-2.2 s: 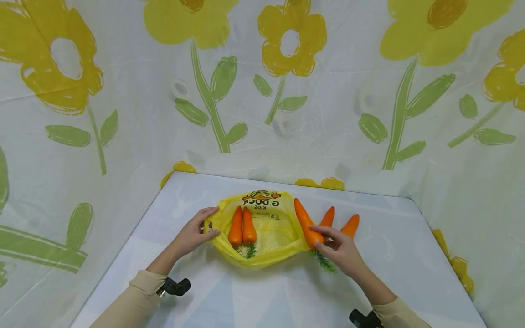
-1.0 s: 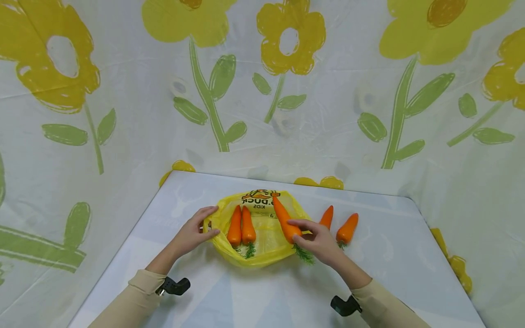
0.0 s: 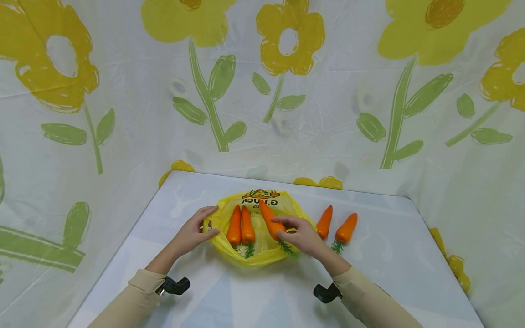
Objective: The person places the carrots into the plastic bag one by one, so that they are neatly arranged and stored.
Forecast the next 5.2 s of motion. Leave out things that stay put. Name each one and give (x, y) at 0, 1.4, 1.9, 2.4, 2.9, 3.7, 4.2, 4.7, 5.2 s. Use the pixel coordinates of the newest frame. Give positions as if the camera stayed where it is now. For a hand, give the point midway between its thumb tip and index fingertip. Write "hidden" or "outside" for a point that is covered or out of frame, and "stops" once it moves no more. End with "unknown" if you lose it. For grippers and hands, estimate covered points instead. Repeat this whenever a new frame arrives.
orange toy carrot with green leaves: (271, 221) (260, 215) (255, 212) (255, 216) (255, 218) stops
right hand: (271, 228) (258, 217) (253, 217) (252, 222) (251, 226) (248, 231) (249, 230) (251, 228) (253, 227)

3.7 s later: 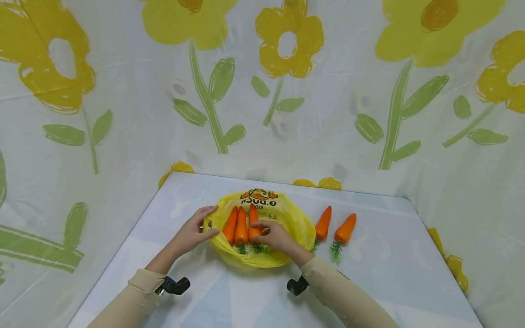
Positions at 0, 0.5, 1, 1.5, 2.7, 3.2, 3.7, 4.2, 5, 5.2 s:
right hand: (249, 234) (250, 233) (251, 231) (254, 230) (262, 230) (268, 228) (274, 229) (280, 227) (294, 226) (298, 227)

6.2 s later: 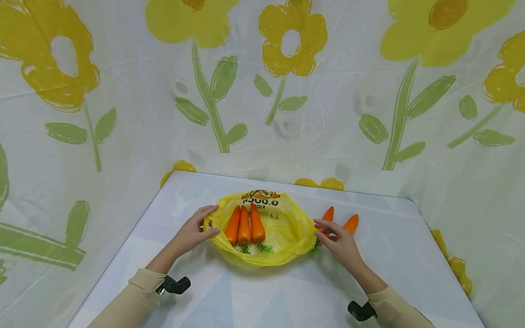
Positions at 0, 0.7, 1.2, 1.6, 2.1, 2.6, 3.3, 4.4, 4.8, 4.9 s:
right hand: (314, 229) (326, 230) (333, 230) (338, 231) (343, 230) (347, 230) (340, 234) (346, 237) stops

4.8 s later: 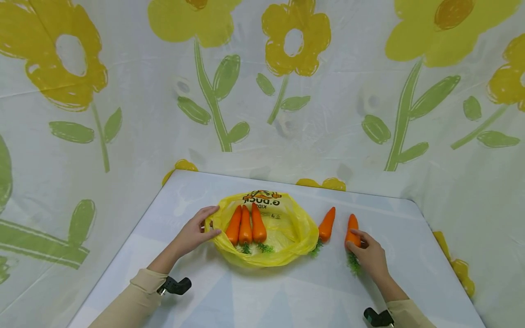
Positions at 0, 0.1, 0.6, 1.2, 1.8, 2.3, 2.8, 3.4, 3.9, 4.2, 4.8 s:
orange toy carrot with green leaves: (353, 231) (353, 231) (353, 231) (353, 228) (351, 227) (348, 226) (344, 226) (337, 226) (332, 225) (328, 225) (322, 225)
right hand: (349, 238) (349, 238) (351, 237) (350, 235) (349, 232) (346, 232) (343, 232) (337, 234) (333, 235) (330, 235) (326, 235)

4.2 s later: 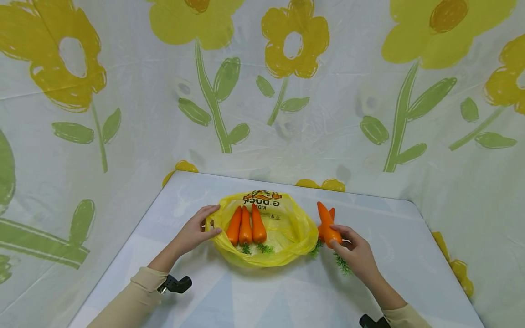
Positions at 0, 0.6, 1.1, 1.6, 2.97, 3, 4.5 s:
orange toy carrot with green leaves: (327, 225) (322, 225) (315, 225) (306, 224) (288, 224) (288, 224) (271, 219)
right hand: (329, 235) (325, 235) (319, 237) (310, 237) (287, 232) (287, 232) (267, 226)

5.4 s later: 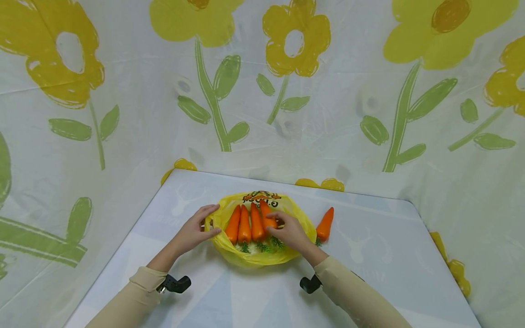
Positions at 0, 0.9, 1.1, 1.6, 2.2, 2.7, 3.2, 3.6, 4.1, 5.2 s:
right hand: (264, 223) (264, 230) (264, 231) (264, 230) (265, 231) (267, 229) (274, 226) (282, 223) (291, 220) (315, 218)

